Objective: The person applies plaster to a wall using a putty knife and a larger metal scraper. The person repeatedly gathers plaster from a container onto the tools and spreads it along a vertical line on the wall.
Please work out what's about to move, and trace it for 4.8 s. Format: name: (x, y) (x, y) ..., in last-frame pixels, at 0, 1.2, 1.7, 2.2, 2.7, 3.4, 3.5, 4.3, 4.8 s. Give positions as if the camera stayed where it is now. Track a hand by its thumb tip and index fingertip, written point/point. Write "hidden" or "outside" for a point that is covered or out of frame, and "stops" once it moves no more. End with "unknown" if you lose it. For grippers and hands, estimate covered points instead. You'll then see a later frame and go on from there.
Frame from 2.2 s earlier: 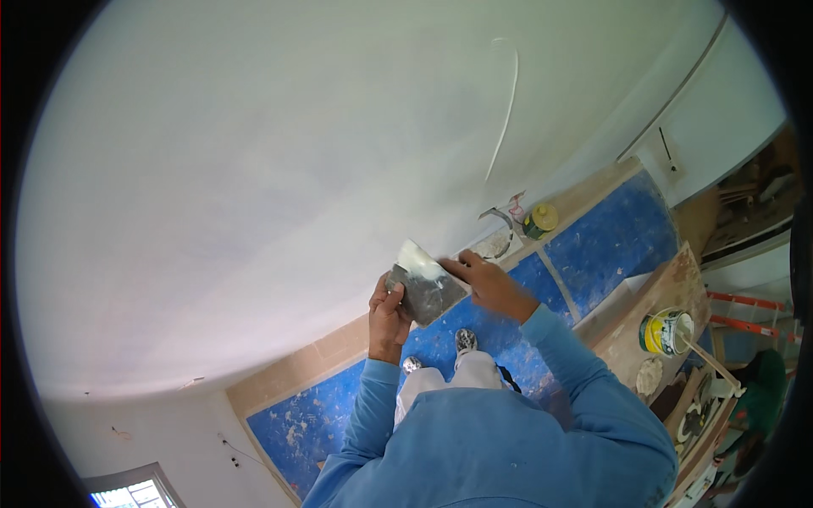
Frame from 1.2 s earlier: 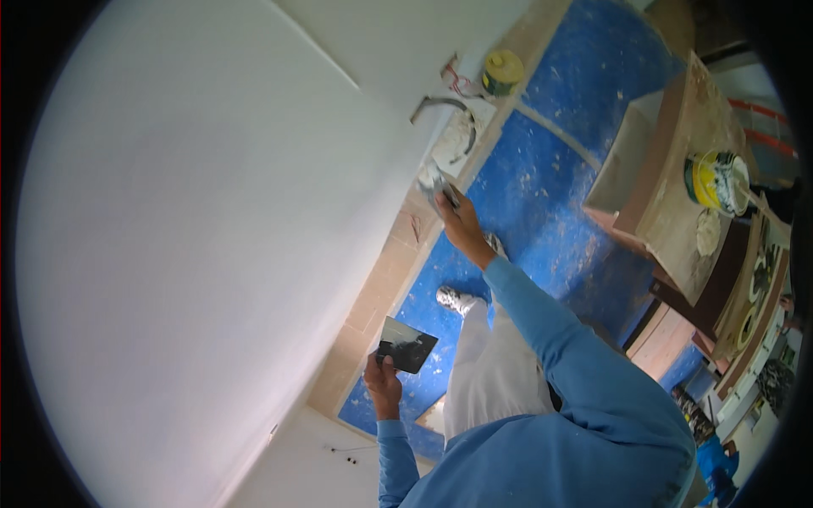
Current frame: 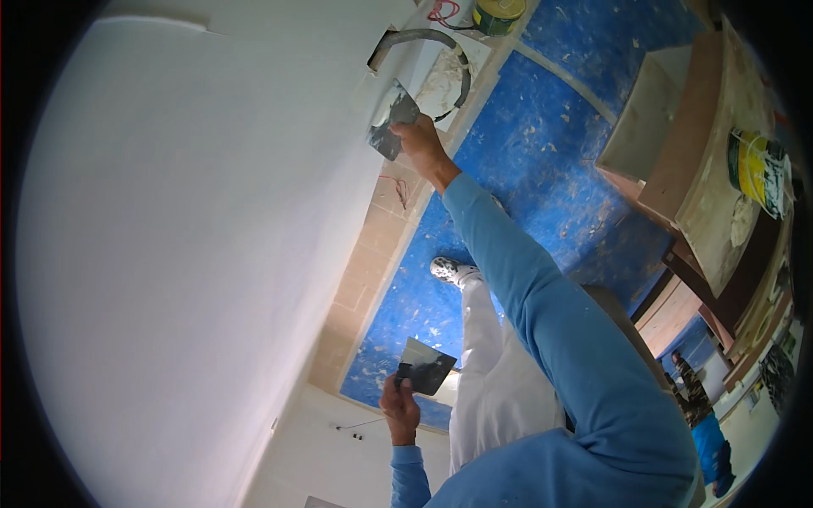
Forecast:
small rectangular metal putty knife: (424, 367) (408, 395) (414, 393) (397, 407) (417, 441) (760, 314) (767, 307) (759, 259) (747, 242)
larger metal scraper: (393, 121) outside hidden hidden hidden (756, 257) (752, 243) (780, 237) (774, 230)
left hand: (405, 379)/(402, 373) (388, 407)/(385, 399) (392, 404)/(390, 394) (370, 416)/(373, 407) (379, 456)/(379, 439) (752, 338)/(755, 302) (762, 327)/(762, 295) (757, 264)/(753, 246) (741, 241)/(739, 232)
right hand: (390, 124)/(387, 127) outside unknown

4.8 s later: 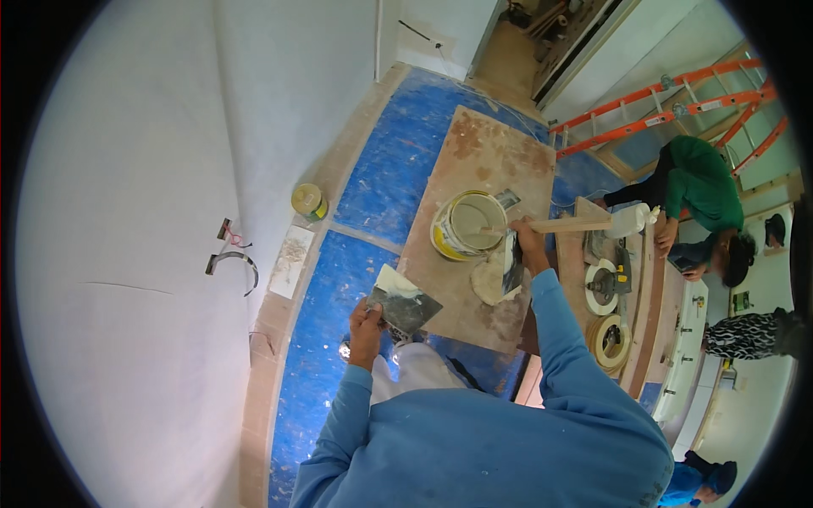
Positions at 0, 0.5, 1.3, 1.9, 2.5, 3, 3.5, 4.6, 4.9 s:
small rectangular metal putty knife: (403, 301) (434, 274) (462, 244) (473, 240) (471, 248) (464, 247) (478, 225) (471, 214) (482, 209)
larger metal scraper: (511, 263) (539, 269) (583, 320) (544, 376) (542, 355) (514, 275) (509, 363) (494, 221) (502, 218)
long wooden stirring stick: (551, 226) (562, 232) (585, 266) (525, 323) (537, 291) (540, 237) (554, 260) stops
left hand: (378, 304)/(384, 299) (412, 276)/(417, 266) (442, 242)/(448, 232) (451, 242)/(453, 232) (449, 244)/(453, 237) (447, 238)/(452, 231) (443, 235)/(464, 227) (442, 228)/(454, 208) (447, 234)/(470, 212)
right hand: (514, 220)/(514, 224) (547, 219)/(543, 226) (583, 260)/(586, 257) (527, 335)/(523, 325) (509, 281)/(519, 270) (499, 235)/(512, 224) (529, 319)/(512, 331) (502, 225)/(503, 205) (510, 222)/(508, 200)

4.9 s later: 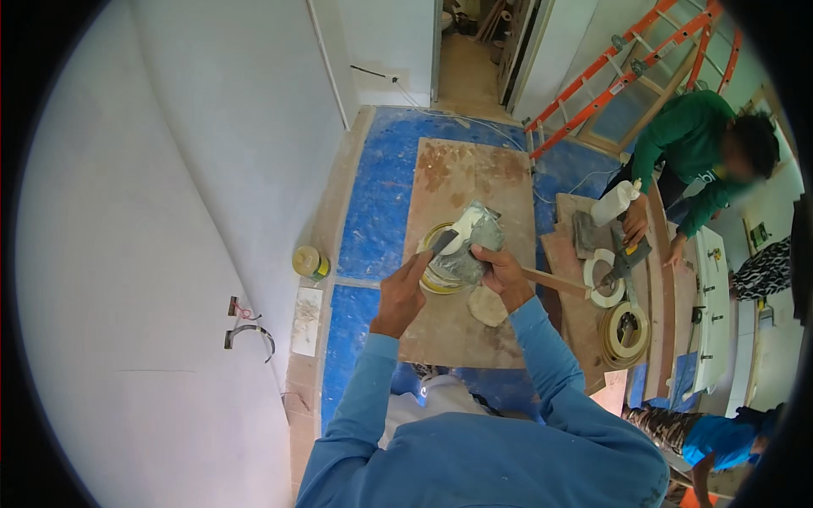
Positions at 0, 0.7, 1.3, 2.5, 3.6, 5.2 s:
small rectangular metal putty knife: (441, 244) (382, 250) (293, 325) outside outside (256, 507)
larger metal scraper: (466, 245) (462, 219) (305, 268) (191, 424) (175, 495) (248, 368)
left hand: (415, 276)/(428, 250) (378, 263)/(393, 260) (279, 343)/(284, 336) outside outside outside/(247, 502)
right hand: (474, 247)/(470, 225) (473, 226)/(465, 208) (316, 267)/(306, 255) (188, 421)/(189, 418) (184, 502)/(171, 488) (247, 371)/(248, 370)

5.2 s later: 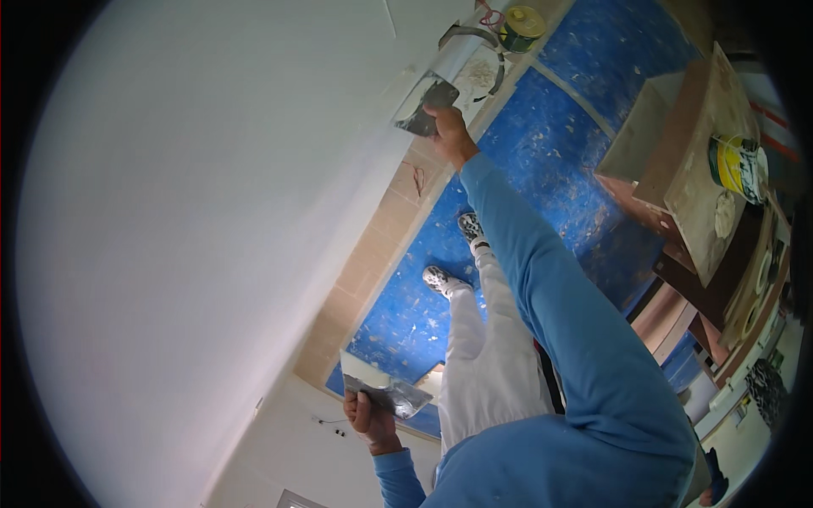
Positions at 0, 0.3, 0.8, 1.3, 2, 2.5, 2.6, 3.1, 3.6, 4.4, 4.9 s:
small rectangular metal putty knife: (381, 387) (394, 394) (388, 399) (368, 414) (354, 429) (324, 463) (303, 457) (293, 476) (270, 478) outside outside
larger metal scraper: (426, 104) (422, 93) (435, 17) hidden hidden hidden outside (297, 453) (316, 440) (421, 182) (346, 204)
left hand: (361, 395)/(355, 371) (373, 403)/(368, 383) (363, 414)/(358, 394) (344, 428)/(338, 406) (331, 437)/(320, 418) (302, 470)/(292, 452) (291, 465)/(277, 447) (276, 479)/(265, 464) (286, 482)/(263, 477) unknown
right hand: (423, 108)/(420, 109) (415, 93)/(417, 83) (420, 12)/outside unknown

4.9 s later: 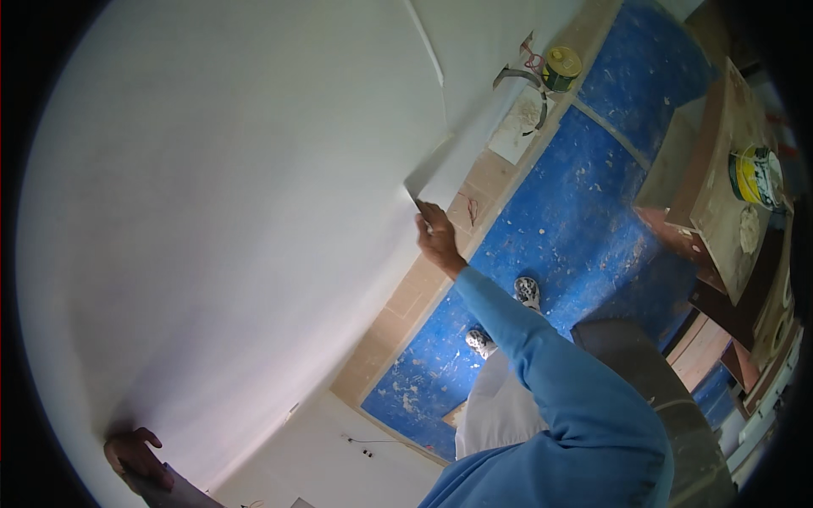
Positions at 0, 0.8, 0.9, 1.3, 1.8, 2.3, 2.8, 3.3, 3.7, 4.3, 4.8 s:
small rectangular metal putty knife: (182, 490) (180, 490) (181, 491) (192, 476) (187, 482) (185, 481) (216, 416) (334, 391) (305, 384) (356, 352) (400, 378)
larger metal scraper: (417, 204) (470, 135) (472, 121) (483, 54) outside hidden hidden (367, 387) (408, 342) (452, 228) (414, 207)
left hand: (139, 496)/(142, 473) (147, 480)/(120, 441) (141, 475)/(118, 440) (150, 473)/(153, 440) (150, 483)/(153, 451) (153, 487)/(149, 453) (190, 425)/(191, 403) (295, 388)/(290, 370) (299, 395)/(289, 376) (336, 366)/(342, 358) (378, 386)/(383, 381)
right hand: (421, 213)/(424, 198) (468, 131)/(469, 123) (467, 119)/(469, 110) (477, 42)/(482, 31) outside unknown

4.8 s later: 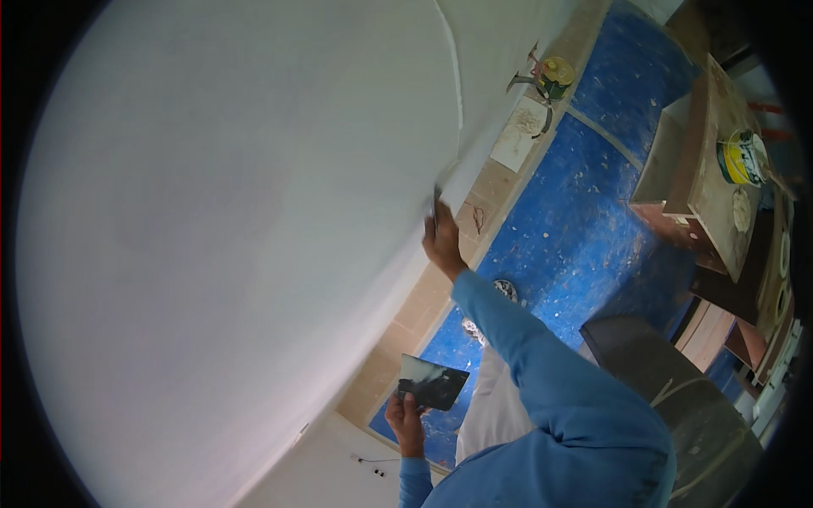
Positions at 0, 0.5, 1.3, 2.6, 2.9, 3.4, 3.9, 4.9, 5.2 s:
small rectangular metal putty knife: (431, 382) (428, 382) (439, 366) (436, 370) (424, 393) (414, 392) (516, 457) (547, 424) (448, 425)
larger metal scraper: (436, 210) (476, 182) (486, 117) hidden hidden (432, 490) (606, 393) (593, 397) (574, 371)
left hand: (409, 392)/(413, 387) (406, 395)/(409, 390) (416, 379)/(419, 373) (407, 376)/(414, 369) (400, 395)/(407, 386) (385, 400)/(389, 378) (486, 471)/(506, 442) (531, 431)/(547, 403) (421, 441)/(418, 418)
right hand: (433, 212)/(438, 195) (477, 175)/(475, 175) (482, 110)/(486, 101) unknown

